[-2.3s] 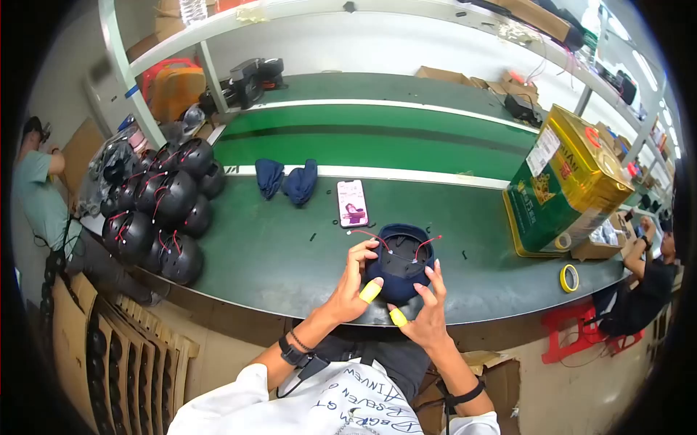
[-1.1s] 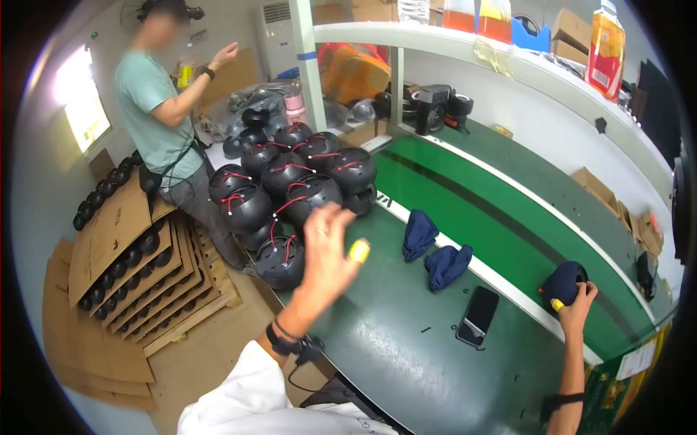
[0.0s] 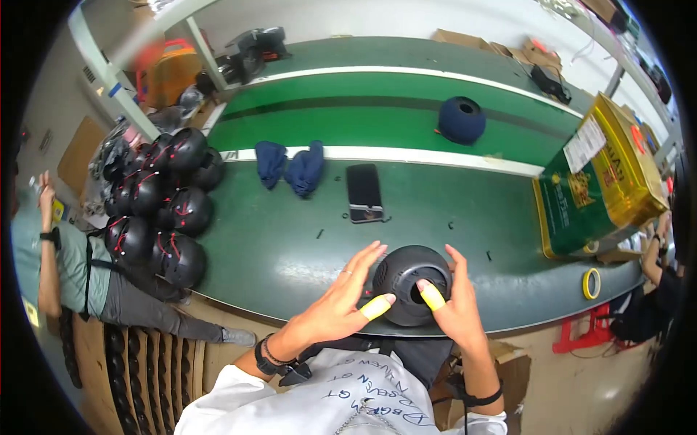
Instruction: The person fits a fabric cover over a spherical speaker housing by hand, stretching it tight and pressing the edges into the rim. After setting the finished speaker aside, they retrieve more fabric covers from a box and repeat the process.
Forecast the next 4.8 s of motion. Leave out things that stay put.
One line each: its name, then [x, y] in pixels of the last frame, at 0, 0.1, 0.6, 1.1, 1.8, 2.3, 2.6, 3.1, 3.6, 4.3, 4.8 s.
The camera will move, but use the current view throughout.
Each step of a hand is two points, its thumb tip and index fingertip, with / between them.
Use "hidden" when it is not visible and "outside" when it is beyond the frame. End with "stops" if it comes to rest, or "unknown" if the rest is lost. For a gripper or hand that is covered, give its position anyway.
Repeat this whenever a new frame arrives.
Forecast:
black spherical speaker housing: [412, 285] [413, 290] [418, 295] [392, 290] [398, 284] stops
navy fabric cover: [305, 170] [305, 170] [305, 170] [308, 166] [413, 253] [405, 254] [413, 278] [409, 310] [407, 306] [388, 362] [391, 334]
left hand: [390, 299]/[380, 248] [400, 296]/[396, 253] [356, 321]/[365, 288] [301, 190]/[292, 172] [372, 260]/[358, 207] [371, 252]/[382, 254] [357, 251]/[397, 250] [369, 248]/[379, 237] [375, 264]/[383, 260] [355, 382]/[373, 360] [352, 370]/[362, 353]
right hand: [418, 287]/[444, 252] [418, 293]/[445, 262] [461, 278]/[472, 260] [394, 297]/[403, 252] [432, 253]/[434, 233] [417, 266]/[441, 233] [465, 258]/[438, 249] [444, 333]/[399, 269] [443, 328]/[405, 266] [396, 388]/[386, 360] [412, 374]/[401, 341]

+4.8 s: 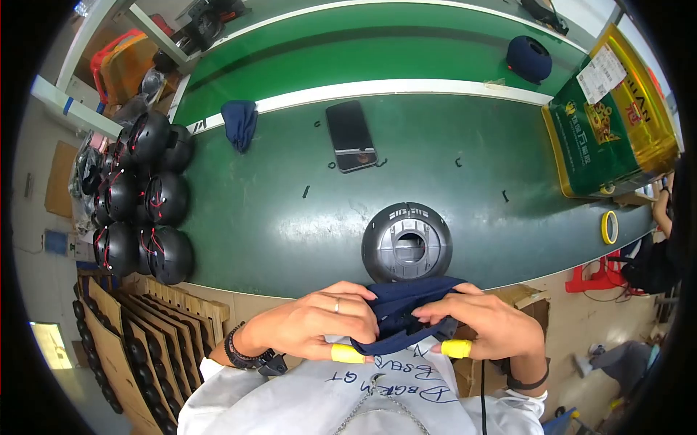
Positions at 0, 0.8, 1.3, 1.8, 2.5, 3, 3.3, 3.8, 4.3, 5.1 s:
black spherical speaker housing: [406, 246] [406, 246] [412, 270] [410, 289] [409, 288] [408, 291] [408, 283] [410, 253] [405, 223] [404, 225]
navy fabric cover: [406, 312] [406, 349] [403, 332] [403, 347] [390, 348] [399, 345] [399, 340] [404, 318] [410, 289] [411, 293]
left hand: [365, 366]/[373, 343] [357, 378]/[375, 373] [375, 338]/[393, 327] [369, 357]/[384, 344] [352, 349]/[366, 341] [369, 336]/[374, 326] [380, 328]/[373, 313] [373, 307]/[363, 292] [368, 278]/[360, 270] [386, 292]/[374, 278]
right hand: [434, 353]/[418, 318] [455, 381]/[451, 366] [436, 334]/[442, 325] [442, 356]/[452, 342] [431, 351]/[420, 343] [430, 342]/[440, 329] [431, 334]/[445, 322] [439, 325]/[455, 313] [445, 290]/[464, 284] [442, 292]/[462, 285]

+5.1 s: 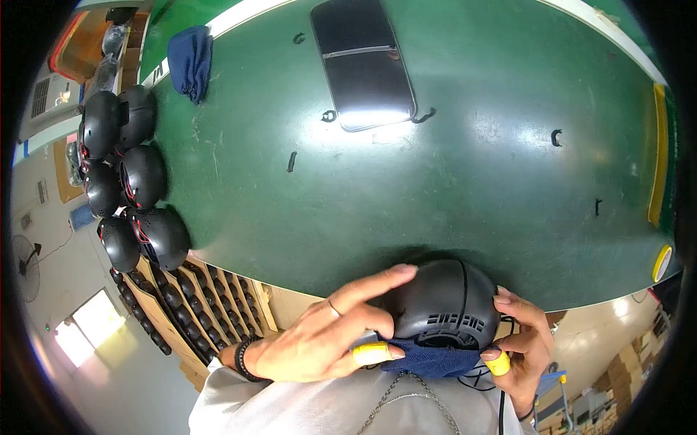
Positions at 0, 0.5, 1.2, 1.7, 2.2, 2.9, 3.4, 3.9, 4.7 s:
black spherical speaker housing: [441, 307] [445, 308] [453, 297] [445, 305] [445, 304] [450, 297] [445, 302] [442, 308] [445, 294]
navy fabric cover: [429, 360] [430, 357] [441, 344] [435, 358] [436, 352] [438, 339] [435, 351] [434, 360] [433, 335]
left hand: [397, 360]/[383, 338] [394, 329]/[377, 326] [407, 314]/[392, 296] [408, 349]/[389, 329] [408, 326]/[379, 317] [411, 289]/[403, 282] [405, 352]/[393, 323] [403, 361]/[377, 332] [412, 294]/[400, 291]
right hand: [469, 356]/[497, 345] [466, 359]/[492, 346] [487, 329]/[507, 319] [474, 344]/[503, 335] [472, 338]/[496, 334] [497, 303]/[506, 307] [489, 327]/[504, 321] [460, 368]/[495, 341] [474, 305]/[492, 308]

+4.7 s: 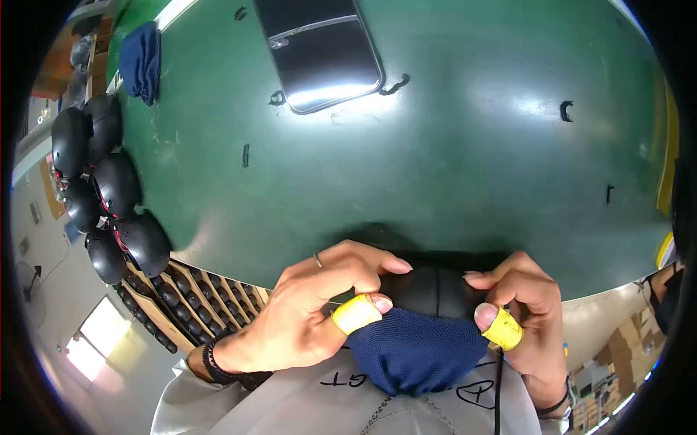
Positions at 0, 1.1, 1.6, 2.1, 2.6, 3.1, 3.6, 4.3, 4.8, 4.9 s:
black spherical speaker housing: [429, 302] [411, 380] outside outside outside outside outside [408, 406] outside outside
navy fabric cover: [416, 350] [416, 358] outside outside [395, 428] [422, 423] [418, 410] [419, 369] [405, 434] [409, 412]
left hand: [389, 305]/[376, 302] [389, 234]/[382, 217] [368, 410]/[403, 320] [358, 406]/[415, 288] [347, 365]/[412, 261] [375, 392]/[434, 317] [357, 405]/[402, 305] [389, 395]/[407, 308] [363, 396]/[402, 295] [362, 387]/[401, 298]
right hand: [465, 313]/[486, 315] [526, 250]/[530, 246] [444, 418]/[473, 314] outside/[456, 275] [515, 392]/[460, 251] [517, 383]/[474, 299] [500, 402]/[462, 311] [436, 405]/[457, 311] [471, 416]/[467, 296] [459, 411]/[466, 307]

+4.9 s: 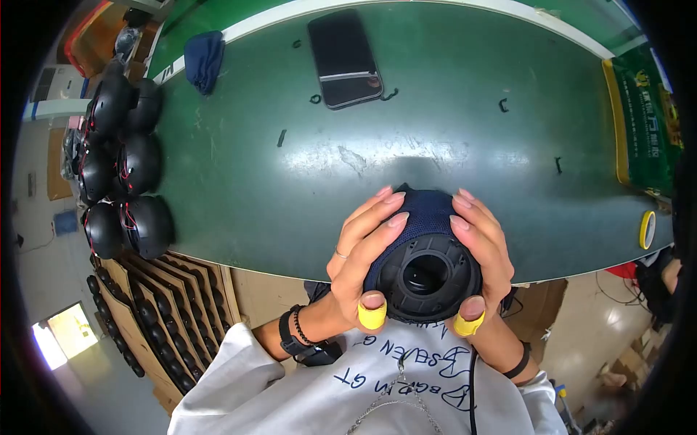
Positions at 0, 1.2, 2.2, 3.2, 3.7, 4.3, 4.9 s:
black spherical speaker housing: [421, 258] [477, 328] [476, 283] outside outside stops
navy fabric cover: [423, 217] [458, 340] [460, 297] outside outside stops
left hand: [369, 303]/[399, 215] [352, 245]/[394, 188] [426, 212]/[414, 135] [402, 108]/[418, 103] [420, 141]/[416, 142] [446, 175]/[469, 113] [433, 171]/[468, 107]
right hand: [472, 318]/[451, 221] [451, 289]/[466, 227] [508, 233]/[515, 184] outside [483, 71]/[463, 140] [462, 68]/[463, 149] [465, 68]/[464, 149]

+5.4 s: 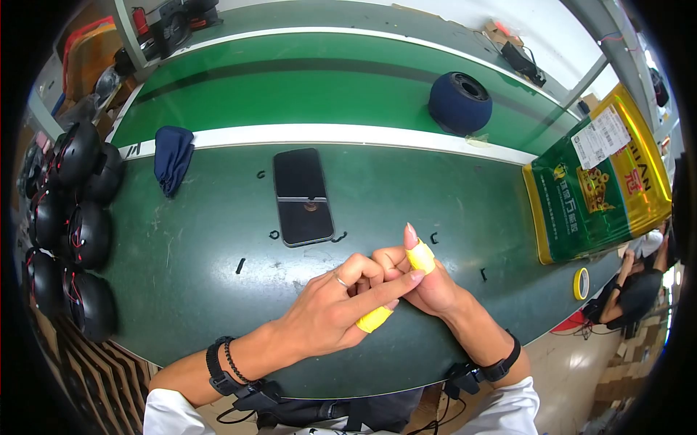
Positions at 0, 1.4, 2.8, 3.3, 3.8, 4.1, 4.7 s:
black spherical speaker housing: [92, 307] [92, 307] [92, 307] [88, 305] [224, 338] [342, 331] [369, 368]
left hand: [385, 305]/[419, 281] [378, 289]/[374, 290] [105, 311]/[74, 296] [106, 318]/[78, 304] [156, 351]/[192, 308] [270, 334]/[301, 288] [243, 366]/[252, 330]
right hand: [409, 220]/[404, 280] [398, 226]/[419, 257] [339, 280]/[346, 207] [314, 288]/[309, 214] [326, 339]/[321, 219] [387, 334]/[373, 275] [437, 368]/[454, 323]

